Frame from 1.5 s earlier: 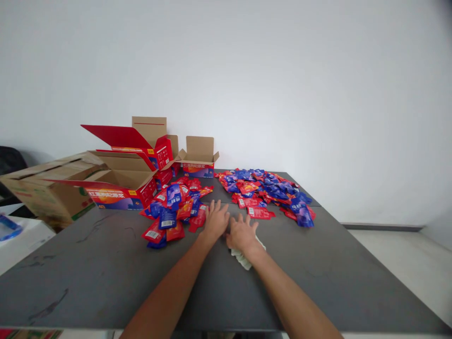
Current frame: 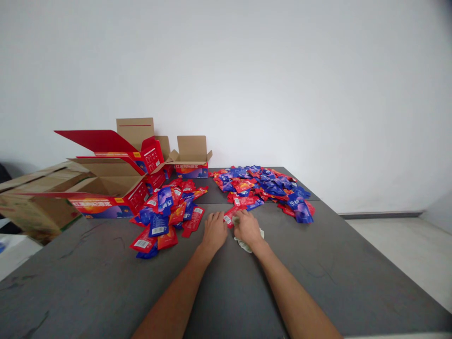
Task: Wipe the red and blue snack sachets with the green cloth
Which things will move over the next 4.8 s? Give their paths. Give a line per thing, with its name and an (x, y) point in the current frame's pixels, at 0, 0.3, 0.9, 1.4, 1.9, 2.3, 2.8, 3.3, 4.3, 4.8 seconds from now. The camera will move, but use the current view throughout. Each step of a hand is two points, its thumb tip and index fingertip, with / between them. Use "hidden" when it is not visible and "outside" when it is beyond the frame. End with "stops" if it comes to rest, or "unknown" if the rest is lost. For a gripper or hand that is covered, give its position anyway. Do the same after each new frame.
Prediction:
pale green cloth: (246, 243) (245, 243) (232, 243) (239, 231) (230, 238) (229, 240) (228, 244) (234, 235) (243, 232) (247, 241)
red snack sachet: (232, 216) (229, 215) (223, 216) (228, 224) (221, 212) (219, 211) (219, 216) (222, 228) (191, 224) (193, 224)
red snack sachet: (244, 201) (244, 201) (244, 201) (244, 201) (244, 201) (244, 201) (244, 201) (244, 201) (236, 202) (229, 212)
left hand: (225, 222)/(226, 215) (225, 221)/(225, 211) (224, 234)/(227, 213) (232, 238)/(237, 212) (222, 225)/(222, 204) (221, 222)/(218, 206) (217, 209)/(223, 209) (226, 216)/(231, 213) (212, 222)/(217, 212) (218, 220)/(222, 210)
right hand: (239, 226)/(235, 217) (236, 227)/(231, 222) (222, 229)/(219, 220) (239, 213)/(235, 207) (228, 220)/(225, 213) (224, 221)/(223, 215) (223, 226)/(218, 221) (234, 218)/(231, 210) (241, 219)/(242, 201) (240, 226)/(233, 215)

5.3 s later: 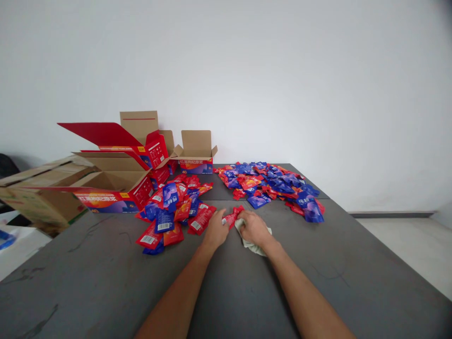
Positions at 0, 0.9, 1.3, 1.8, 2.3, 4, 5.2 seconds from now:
pale green cloth: (251, 236) (244, 231) (242, 235) (238, 244) (238, 238) (242, 243) (255, 248)
red snack sachet: (233, 217) (234, 220) (231, 222) (227, 206) (226, 209) (230, 206) (209, 216)
blue snack sachet: (258, 200) (258, 200) (258, 200) (258, 200) (258, 200) (258, 200) (236, 212)
left hand: (227, 223)/(228, 210) (234, 235)/(239, 207) (233, 233)/(240, 207) (230, 225)/(228, 200) (225, 209)/(224, 202) (230, 221)/(231, 202) (227, 217)/(231, 211)

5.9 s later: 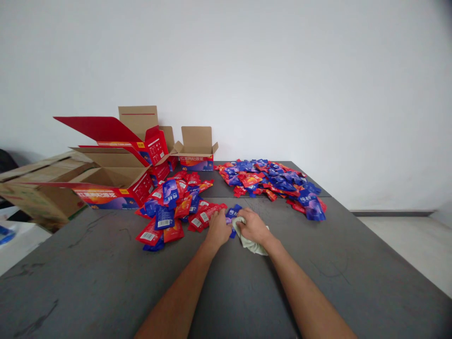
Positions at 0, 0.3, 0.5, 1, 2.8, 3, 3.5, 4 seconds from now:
pale green cloth: (249, 241) (244, 240) (242, 242) (245, 226) (236, 237) (238, 238) (242, 233) (244, 231)
blue snack sachet: (232, 218) (231, 217) (232, 212) (234, 220) (227, 201) (226, 201) (232, 209) (233, 214)
left hand: (229, 223)/(227, 210) (230, 223)/(234, 212) (228, 227)/(234, 210) (233, 232)/(239, 206) (226, 207)/(229, 199) (228, 221)/(223, 193) (231, 228)/(233, 198) (233, 230)/(238, 200)
right hand: (239, 223)/(237, 220) (235, 219)/(232, 216) (232, 221)/(228, 218) (246, 207)/(241, 201) (232, 215)/(227, 210) (230, 219)/(225, 214) (237, 211)/(233, 207) (242, 208)/(238, 203)

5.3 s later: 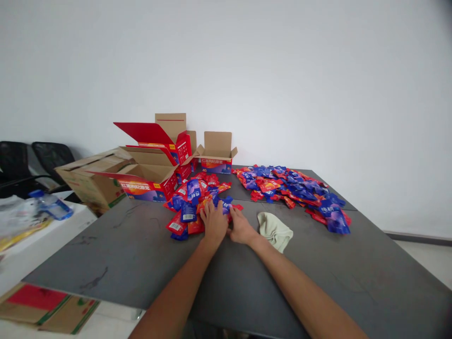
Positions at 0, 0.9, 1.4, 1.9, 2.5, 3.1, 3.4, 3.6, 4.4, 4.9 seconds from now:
bunch of red and blue sachets: (272, 189) (272, 189) (272, 189) (272, 189) (272, 189) (267, 185) (270, 186) (270, 191) (277, 211) (281, 223)
left hand: (225, 214)/(221, 201) (193, 213)/(188, 200) (193, 212)/(190, 199) (225, 213)/(223, 199) (257, 202)/(256, 191) (268, 197)/(263, 180) unknown
right hand: (227, 232)/(229, 207) (193, 231)/(199, 204) (198, 225)/(202, 203) (233, 221)/(234, 203) (267, 198)/(267, 190) (263, 185)/(265, 181) (262, 190)/(264, 187) (262, 195)/(263, 192) (265, 218)/(264, 214) (274, 222)/(270, 218)

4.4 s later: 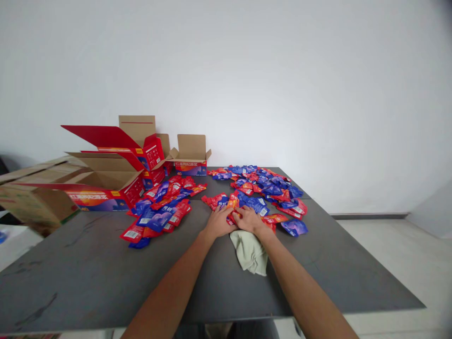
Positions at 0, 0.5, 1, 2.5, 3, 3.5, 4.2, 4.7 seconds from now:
pale green cloth: (249, 251) (249, 251) (253, 262) (218, 222) (223, 224) (228, 226) (220, 230) (230, 223)
bunch of red and blue sachets: (244, 205) (244, 216) (249, 218) (246, 210) stops
red snack sachet: hidden hidden hidden (215, 200) (215, 210) (216, 206) (212, 205) (215, 213)
left hand: (238, 226)/(236, 212) (237, 235)/(235, 212) (236, 226)/(242, 221) (214, 218)/(215, 199) (213, 220)/(218, 202) (214, 210)/(216, 201) (208, 202)/(215, 205) (216, 211)/(220, 203)
right hand: (234, 214)/(235, 210) (241, 216)/(239, 213) (238, 257)/(239, 240) (217, 215)/(210, 208) (223, 213)/(217, 206) (226, 208)/(222, 201) (215, 214)/(209, 208) (227, 207)/(224, 200)

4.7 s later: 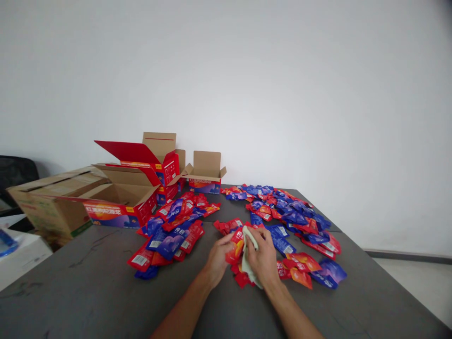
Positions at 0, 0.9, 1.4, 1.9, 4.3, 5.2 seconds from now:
pale green cloth: (248, 256) (243, 277) (247, 279) (242, 275) (244, 265) (234, 280)
red snack sachet: (236, 246) (204, 233) (204, 241) stops
left hand: (237, 244)/(239, 232) (211, 243)/(216, 229) (228, 244)/(228, 237) (232, 246)/(234, 233) unknown
right hand: (248, 238)/(244, 229) (238, 248)/(233, 244) (243, 248)/(238, 246) (237, 249)/(231, 243) (243, 241)/(238, 232) (232, 256)/(223, 249)

